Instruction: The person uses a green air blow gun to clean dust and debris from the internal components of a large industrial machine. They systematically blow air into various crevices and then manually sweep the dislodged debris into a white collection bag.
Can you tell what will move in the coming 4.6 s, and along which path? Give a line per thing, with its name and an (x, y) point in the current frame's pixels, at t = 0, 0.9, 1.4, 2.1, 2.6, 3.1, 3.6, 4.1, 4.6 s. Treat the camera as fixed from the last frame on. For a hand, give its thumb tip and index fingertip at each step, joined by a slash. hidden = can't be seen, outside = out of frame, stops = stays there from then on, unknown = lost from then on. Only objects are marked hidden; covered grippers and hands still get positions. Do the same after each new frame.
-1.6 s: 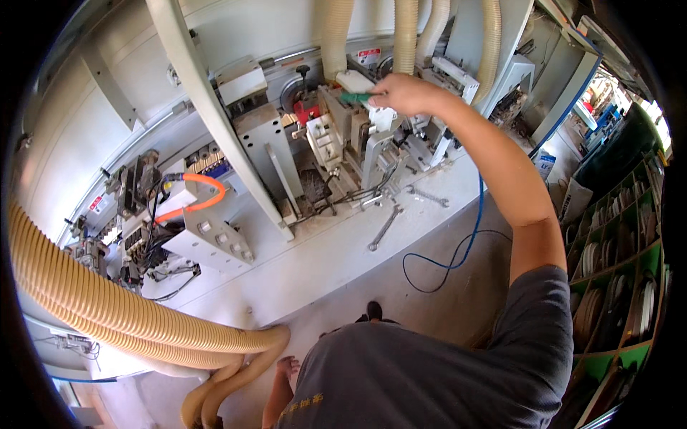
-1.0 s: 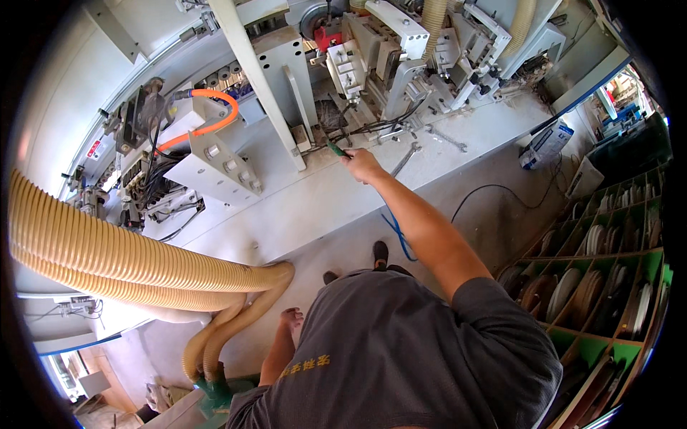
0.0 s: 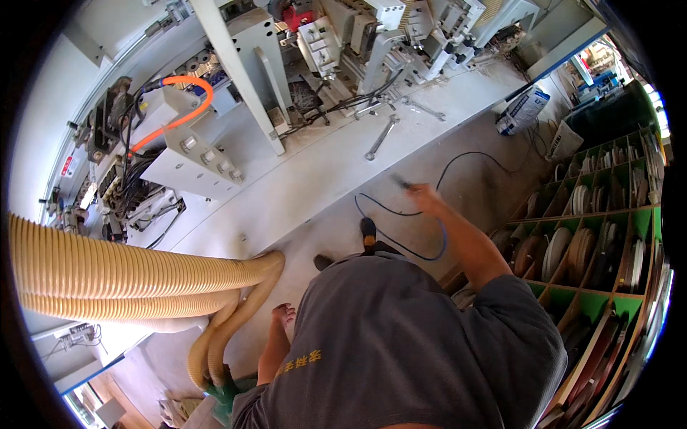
green air blow gun with blue hose: (403, 183) (348, 127) (310, 52) (257, 16) (406, 30) (340, 156) (293, 97) (382, 170) (425, 109)
left hand: (286, 305)/(290, 302) (285, 283)/(289, 281) (283, 300)/(287, 298) (298, 285)/(300, 282) (274, 257)/(278, 254) (279, 228)/(284, 228) (269, 286)/(273, 283) (277, 254)/(283, 255) (355, 30)/(349, 13)
right hand: (408, 194)/(407, 193) (355, 141)/(359, 121) (312, 67)/(315, 59) (285, 14)/(275, 9) (418, 42)/(412, 33) (355, 168)/(353, 150) (296, 104)/(298, 104) (387, 175)/(387, 180) (430, 118)/(429, 117)

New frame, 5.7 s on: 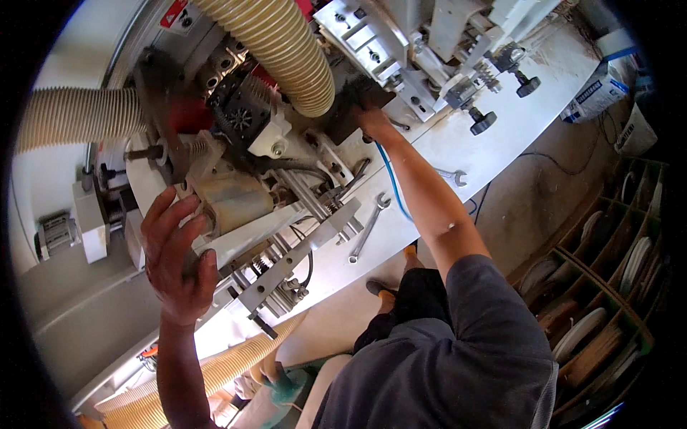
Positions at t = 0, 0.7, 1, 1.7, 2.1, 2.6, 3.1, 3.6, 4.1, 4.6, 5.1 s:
green air blow gun with blue hose: (360, 102) (349, 137) (365, 123) (349, 182) (513, 192) (435, 154) (375, 137) (353, 85) (413, 279) (353, 210) (290, 95)
left hand: (207, 247)/(203, 219) (210, 253)/(205, 223) (211, 256)/(205, 225) (204, 243)/(199, 202) (196, 232)/(191, 200) (202, 219)/(173, 188) (199, 220)/(173, 185) (200, 225)/(171, 185) (201, 226)/(181, 189) stops
right hand: (350, 110)/(353, 103) (350, 143)/(351, 141) (358, 125)/(367, 126) (358, 193)/(358, 184) (506, 204)/(500, 204) (440, 175)/(443, 156) (383, 151)/(387, 134) (359, 98)/(355, 93) (443, 310)/(418, 276) (378, 237)/(371, 204) (304, 118)/(307, 110)

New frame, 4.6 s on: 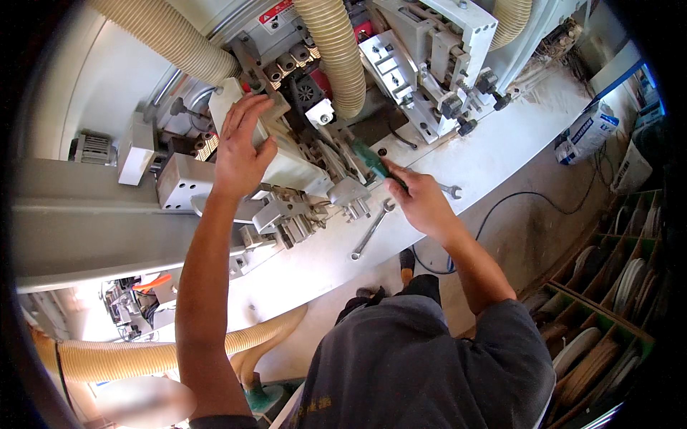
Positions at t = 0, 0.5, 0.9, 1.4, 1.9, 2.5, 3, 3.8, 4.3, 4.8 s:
green air blow gun with blue hose: (371, 161) (337, 90) (315, 58) (313, 45) (291, 46) (279, 15) outside outside outside outside
left hand: (270, 137)/(270, 103) (272, 137)/(271, 103) (277, 135)/(275, 103) (280, 136)/(277, 105) (292, 135)/(287, 109) (286, 135)/(279, 108) (276, 127)/(260, 91) (253, 136)/(250, 102) (253, 136)/(250, 103) (245, 147)/(244, 112)
right hand: (387, 181)/(384, 161) (345, 105)/(346, 104) (312, 58)/(322, 61) (308, 50)/(316, 52) (295, 46)/(304, 45) outside outside outside outside outside

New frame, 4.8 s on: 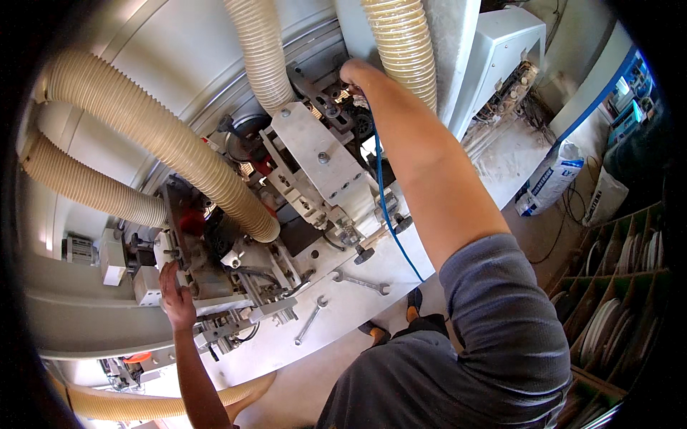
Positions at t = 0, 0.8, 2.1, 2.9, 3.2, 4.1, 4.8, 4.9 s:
green air blow gun with blue hose: (346, 86) (327, 88) hidden (465, 233) (399, 197) (389, 186) (390, 200) (385, 201)
left hand: (181, 290)/(175, 265) (180, 291)/(175, 266) (182, 286)/(175, 261) (176, 262)/(166, 250) (163, 283)/(154, 267) (155, 293)/(145, 276) stops
right hand: (345, 77)/(345, 86) (328, 82)/(339, 93) (356, 79)/(357, 76) (474, 243)/(474, 239) (399, 200)/(401, 199) (387, 184)/(389, 181) (385, 201)/(387, 203) (386, 201)/(389, 206)

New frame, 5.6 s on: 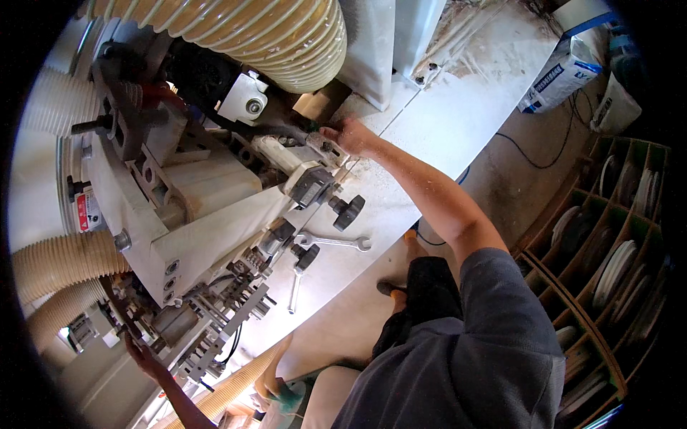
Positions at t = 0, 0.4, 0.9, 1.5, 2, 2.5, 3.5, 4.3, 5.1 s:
green air blow gun with blue hose: (331, 127) (318, 131) (341, 150) (401, 134) (515, 187) (359, 304) (261, 214) (287, 247) (403, 420)
left hand: (139, 343)/(125, 333) (140, 342)/(126, 331) (145, 337)/(128, 326) (145, 332)/(128, 321) (143, 333)/(128, 323) (143, 331)/(127, 322) (141, 341)/(127, 335) (138, 320)/(121, 314) (328, 302)/(318, 289)
right hand: (324, 126)/(330, 127) (333, 149)/(331, 120) (357, 171)/(356, 141) (413, 158)/(406, 150) (522, 190)/(518, 198) (368, 300)/(365, 285) (258, 219)/(262, 216) (298, 272)/(307, 255) (428, 425)/(411, 409)

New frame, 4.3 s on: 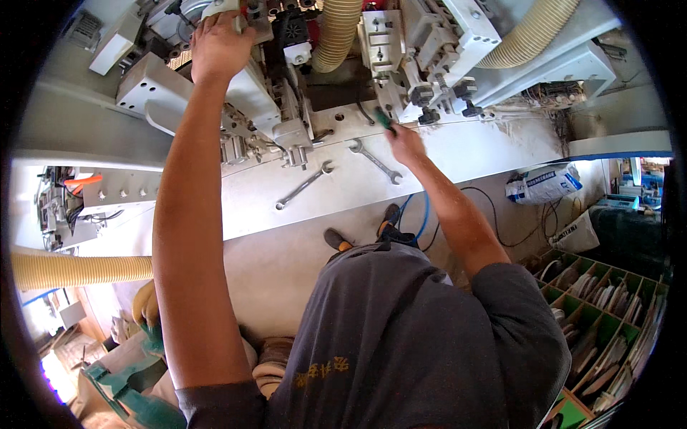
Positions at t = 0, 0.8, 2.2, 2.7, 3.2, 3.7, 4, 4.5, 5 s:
green air blow gun with blue hose: (384, 120) (495, 238) (514, 140) (520, 134) (501, 80) (495, 83) (489, 88) (506, 96) (517, 98)
left hand: (247, 28)/(232, 10) (364, 190)/(359, 178) (469, 21)/outside (428, 9)/outside (418, 3)/outside (408, 2)/outside (418, 2)/outside (429, 3)/outside (425, 3)/outside
right hand: (378, 141)/(384, 140) (522, 228)/(500, 227) (525, 154)/(516, 141) (529, 142)/(523, 136) (502, 89)/(501, 91) (493, 83)/(493, 84) (488, 87)/(489, 88) (504, 97)/(505, 96) (518, 95)/(516, 101)

